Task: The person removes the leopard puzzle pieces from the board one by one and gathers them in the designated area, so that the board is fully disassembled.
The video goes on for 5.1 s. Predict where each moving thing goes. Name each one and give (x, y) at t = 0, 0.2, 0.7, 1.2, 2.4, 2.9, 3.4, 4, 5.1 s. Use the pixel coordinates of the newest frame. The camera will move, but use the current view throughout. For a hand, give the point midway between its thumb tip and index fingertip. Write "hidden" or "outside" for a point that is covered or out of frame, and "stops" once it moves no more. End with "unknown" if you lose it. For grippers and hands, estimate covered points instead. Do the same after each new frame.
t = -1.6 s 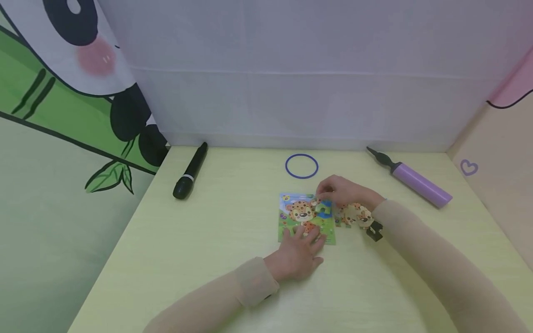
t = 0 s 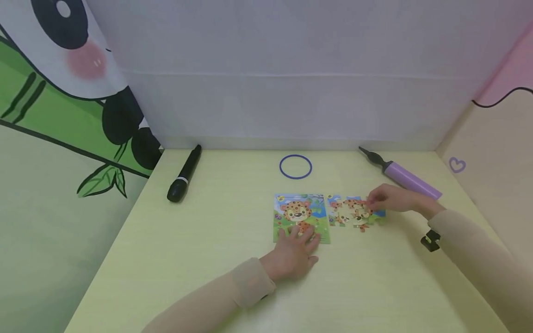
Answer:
right hand: (360, 208) (364, 209) (366, 212) (365, 209) (326, 204) (305, 205) (289, 212) (280, 217) (278, 219)

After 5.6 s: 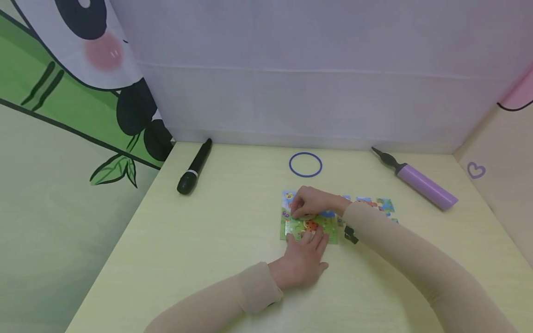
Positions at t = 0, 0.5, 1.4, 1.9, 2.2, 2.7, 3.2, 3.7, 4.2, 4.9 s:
green grass corner puzzle piece: (290, 228) (291, 228) (298, 213) (315, 206) (324, 208) (343, 219) (351, 234) (349, 239) stops
right hand: (286, 216) (285, 215) (292, 201) (309, 194) (319, 196) (335, 207) (341, 219) (339, 225) (339, 226) (335, 222)

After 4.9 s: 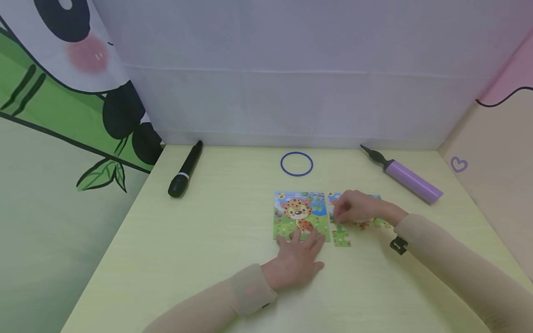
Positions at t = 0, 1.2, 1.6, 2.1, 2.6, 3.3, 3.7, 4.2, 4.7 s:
right hand: (329, 219) (292, 215) (290, 216) (288, 220) (288, 221) (287, 221) (287, 222) (288, 220) (292, 211)

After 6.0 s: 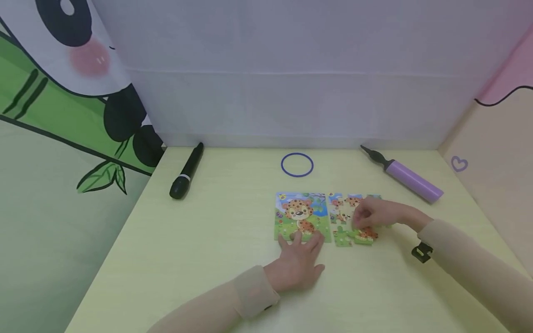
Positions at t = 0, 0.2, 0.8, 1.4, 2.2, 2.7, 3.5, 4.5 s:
right hand: (347, 225) (350, 228) (352, 229) (352, 229) (319, 214) (309, 220) (309, 220) (311, 211)

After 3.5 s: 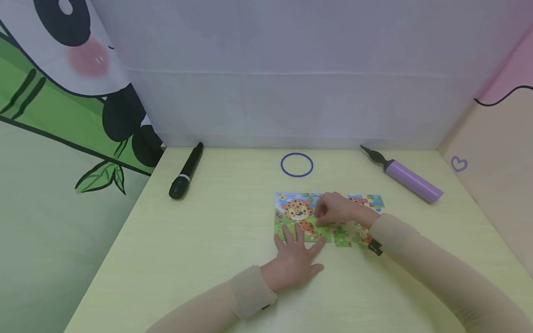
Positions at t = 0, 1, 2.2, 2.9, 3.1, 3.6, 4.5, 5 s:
green corner puzzle piece with orange spot: (324, 233) (321, 224) (367, 218) (394, 238) (391, 238) stops
right hand: (308, 220) (311, 211) (357, 208) (382, 226) (380, 226) (379, 226) (366, 213) (365, 212)

